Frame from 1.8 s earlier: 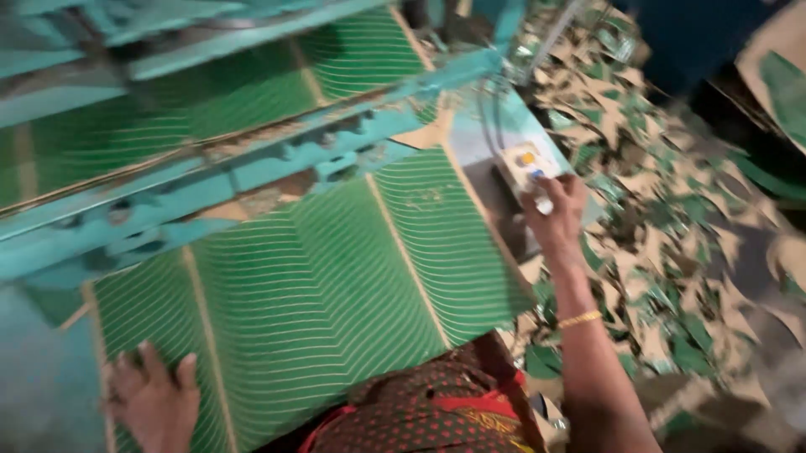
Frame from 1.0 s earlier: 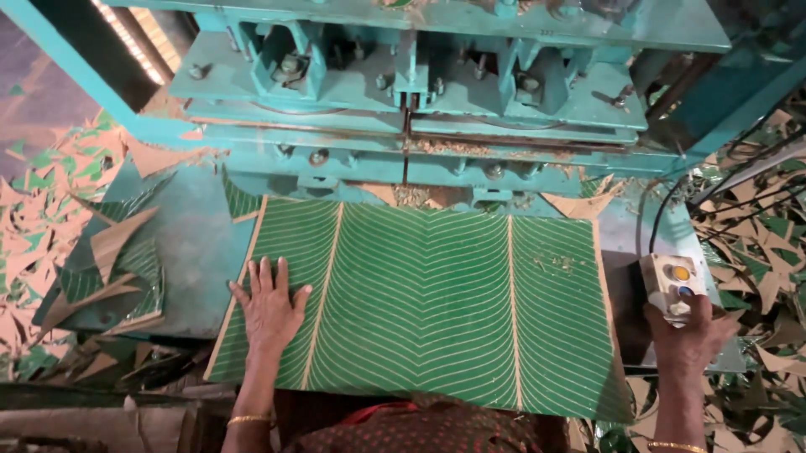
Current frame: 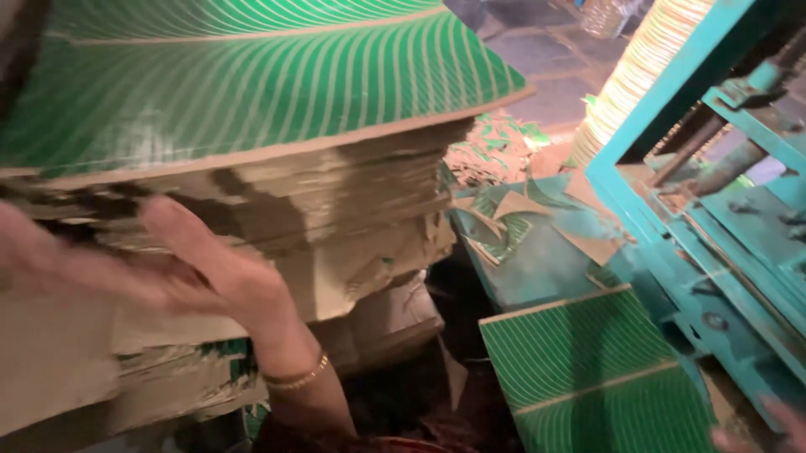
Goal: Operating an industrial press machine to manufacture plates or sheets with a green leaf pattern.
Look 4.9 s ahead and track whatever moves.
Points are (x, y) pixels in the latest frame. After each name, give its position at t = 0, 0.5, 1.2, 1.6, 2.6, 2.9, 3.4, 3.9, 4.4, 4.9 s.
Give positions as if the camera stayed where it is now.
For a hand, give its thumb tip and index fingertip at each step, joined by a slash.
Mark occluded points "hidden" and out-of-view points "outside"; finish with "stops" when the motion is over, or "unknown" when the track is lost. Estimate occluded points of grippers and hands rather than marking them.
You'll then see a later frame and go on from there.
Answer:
bundle of green leaf-pattern sheets: (258, 69) (222, 17) (386, 136) (488, 166) (610, 358) (610, 358) (610, 358) (610, 358) (610, 358) hidden
bundle of green leaf-pattern sheets: hidden (175, 69) (175, 69) (175, 69) (175, 69) (175, 69) (221, 54) (351, 154) (429, 160) (717, 421)
left hand: (194, 201)/(121, 178) (94, 216)/outside (378, 267)/(295, 196) (347, 236)/(297, 169) (249, 207)/(158, 187) (66, 181)/outside (170, 179)/(55, 164) (293, 263)/(296, 218) (283, 201)/(331, 178) (434, 213)/(446, 198)

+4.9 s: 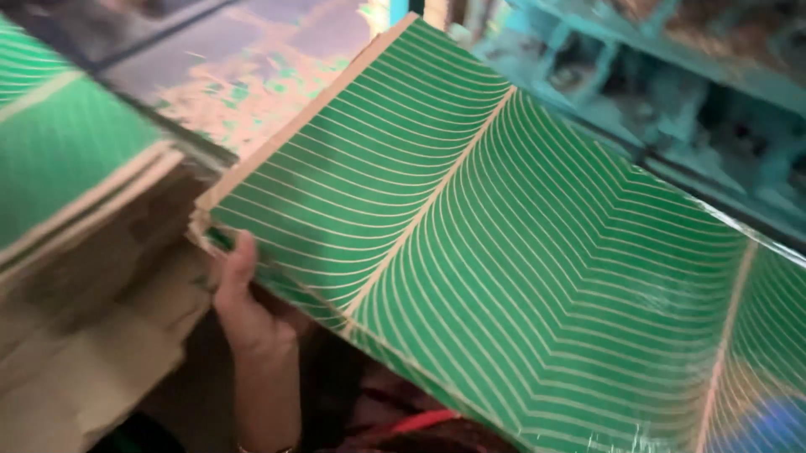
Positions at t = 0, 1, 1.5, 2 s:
bundle of green leaf-pattern sheets: (567, 277) (623, 288) stops
left hand: (227, 241)/(241, 216) (617, 64)/outside outside outside
right hand: (761, 356)/(757, 349) (728, 432)/(744, 414) unknown

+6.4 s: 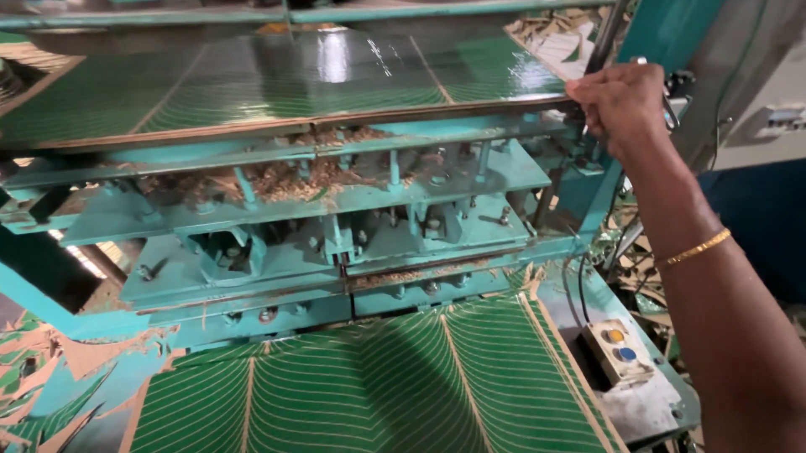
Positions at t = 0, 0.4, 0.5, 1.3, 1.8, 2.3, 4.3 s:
right hand: (570, 85)/(577, 89) (576, 138)/(581, 136) (575, 209)/(584, 201) (607, 351)/(617, 328) (601, 358)/(613, 332) (592, 355)/(604, 321) (654, 389)/(668, 393)

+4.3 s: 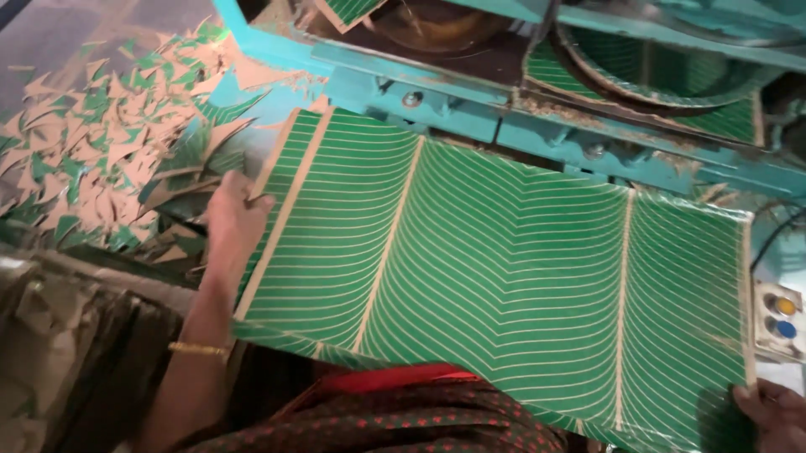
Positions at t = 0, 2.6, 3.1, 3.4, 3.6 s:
green leaf-pattern sheet: (504, 277) hidden (532, 130) (539, 108) (527, 102)
green sheet offcut: (724, 122) (765, 123) hidden hidden hidden
right hand: (763, 390)/(777, 402) (731, 167)/(732, 139) outside/(803, 230) (795, 211)/(799, 194) (774, 200)/(786, 185)

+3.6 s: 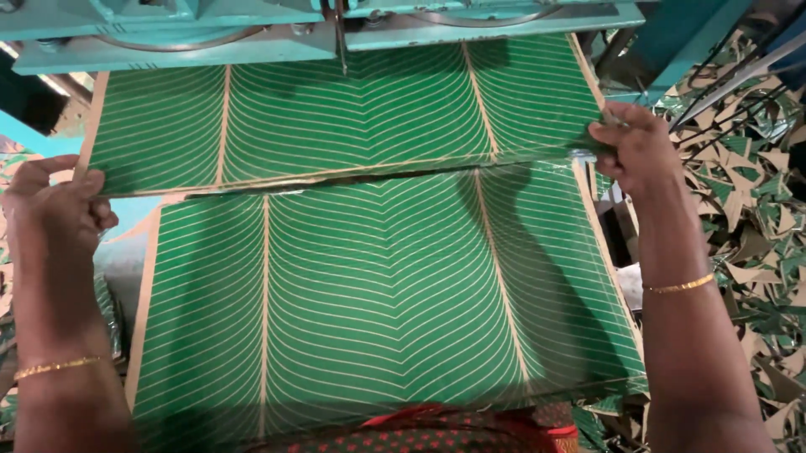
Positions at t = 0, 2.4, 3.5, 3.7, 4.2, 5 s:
green leaf-pattern sheet: (356, 113) (397, 70) hidden hidden hidden hidden
green leaf-pattern sheet: hidden hidden hidden hidden (439, 283) (447, 259)
right hand: (595, 127)/(600, 111) (650, 258)/(679, 235) (628, 251)/(658, 233) (635, 254)/(662, 235) unknown

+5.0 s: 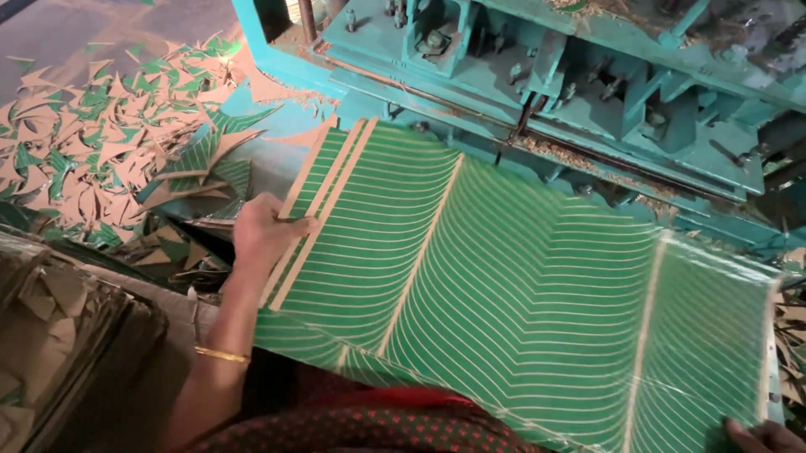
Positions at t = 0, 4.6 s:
green leaf-pattern sheet: (529, 302) outside
right hand: (727, 419)/(748, 433) outside

